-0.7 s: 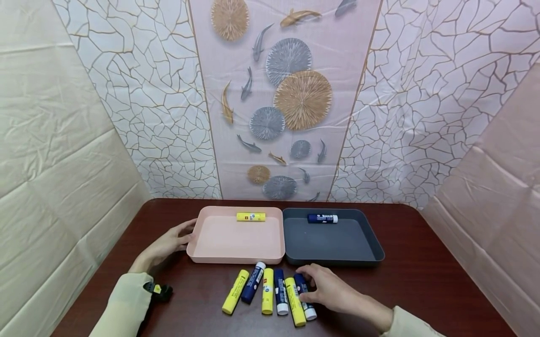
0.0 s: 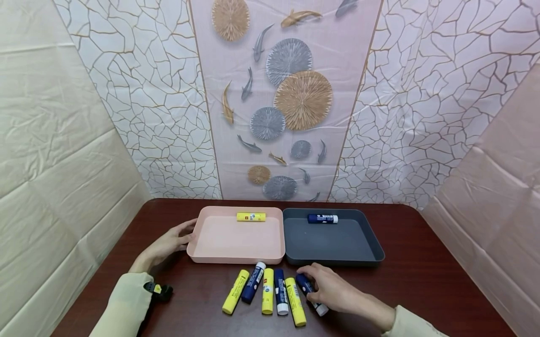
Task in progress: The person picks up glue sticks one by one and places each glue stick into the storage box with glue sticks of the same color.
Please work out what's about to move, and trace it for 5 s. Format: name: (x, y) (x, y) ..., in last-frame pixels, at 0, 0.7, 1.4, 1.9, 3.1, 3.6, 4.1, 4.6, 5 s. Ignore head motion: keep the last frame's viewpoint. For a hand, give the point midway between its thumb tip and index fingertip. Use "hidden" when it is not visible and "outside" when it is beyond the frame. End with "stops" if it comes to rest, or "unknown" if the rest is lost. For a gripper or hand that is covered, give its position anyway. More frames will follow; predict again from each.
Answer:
dark blue glue stick: (310, 294) (312, 286) (312, 285) (316, 269) (320, 221) stops
right hand: (306, 284) (312, 284) (312, 282) (314, 265) (323, 221) (320, 223) (319, 224) (319, 221) (319, 219)

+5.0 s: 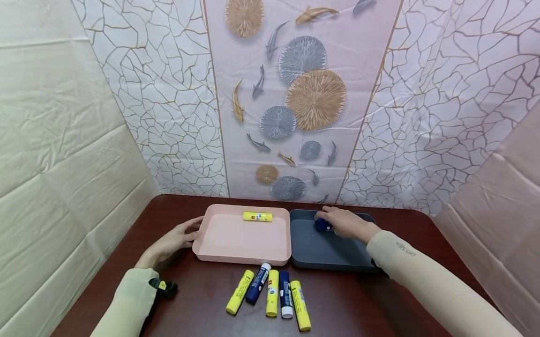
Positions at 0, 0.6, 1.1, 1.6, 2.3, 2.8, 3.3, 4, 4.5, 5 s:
right hand: (327, 222) (331, 211) (331, 205) (333, 210) (326, 227) (319, 243) (312, 260) (303, 280) (297, 289) (305, 293)

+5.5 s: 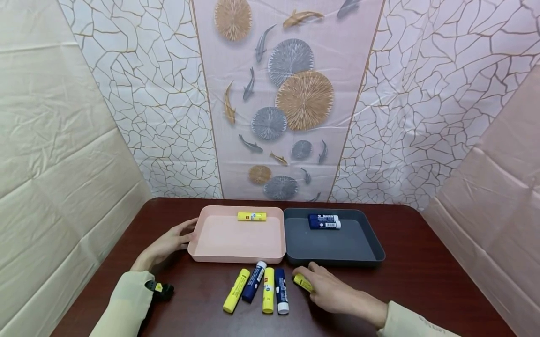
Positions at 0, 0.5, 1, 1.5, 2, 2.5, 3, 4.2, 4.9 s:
yellow glue stick: (307, 286) (308, 285) (307, 280) (304, 273) (294, 255) (284, 243) (275, 232) (264, 218) (252, 210)
right hand: (307, 284) (310, 281) (308, 279) (304, 269) (293, 251) (285, 241) (277, 230) (263, 215) (253, 208)

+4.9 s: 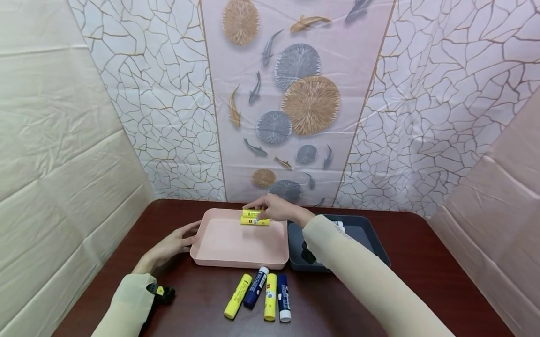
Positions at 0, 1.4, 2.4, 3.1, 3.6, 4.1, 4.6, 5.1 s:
yellow glue stick: (256, 214) (251, 229) (255, 227) stops
right hand: (256, 211) (253, 225) (259, 214) (271, 207) (280, 219) (287, 244) (289, 259) (289, 275)

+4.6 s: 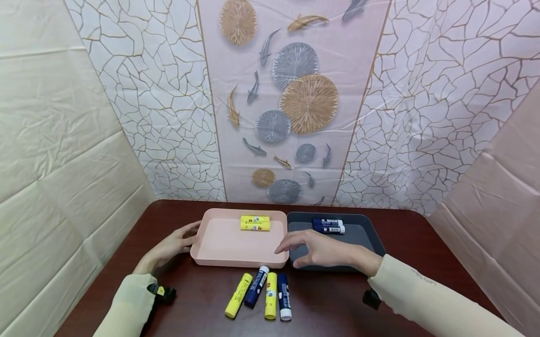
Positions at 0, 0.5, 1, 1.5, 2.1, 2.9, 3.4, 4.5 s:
dark blue glue stick: (284, 297) (284, 297) (284, 297) (291, 299) (296, 300) (299, 294) (304, 278) (326, 235)
right hand: (288, 257) (289, 273) (288, 291) (292, 296) (299, 298) (299, 296) (305, 279) (327, 235)

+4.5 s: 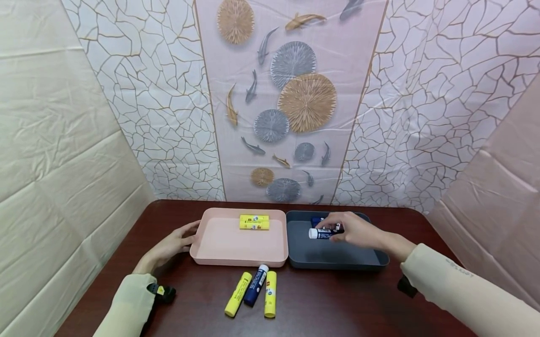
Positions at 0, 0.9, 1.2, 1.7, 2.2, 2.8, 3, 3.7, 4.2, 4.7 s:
right hand: (326, 234) (331, 223) (330, 227) (328, 232) (329, 232) (332, 226) (332, 219) (323, 223) (312, 233) (303, 245)

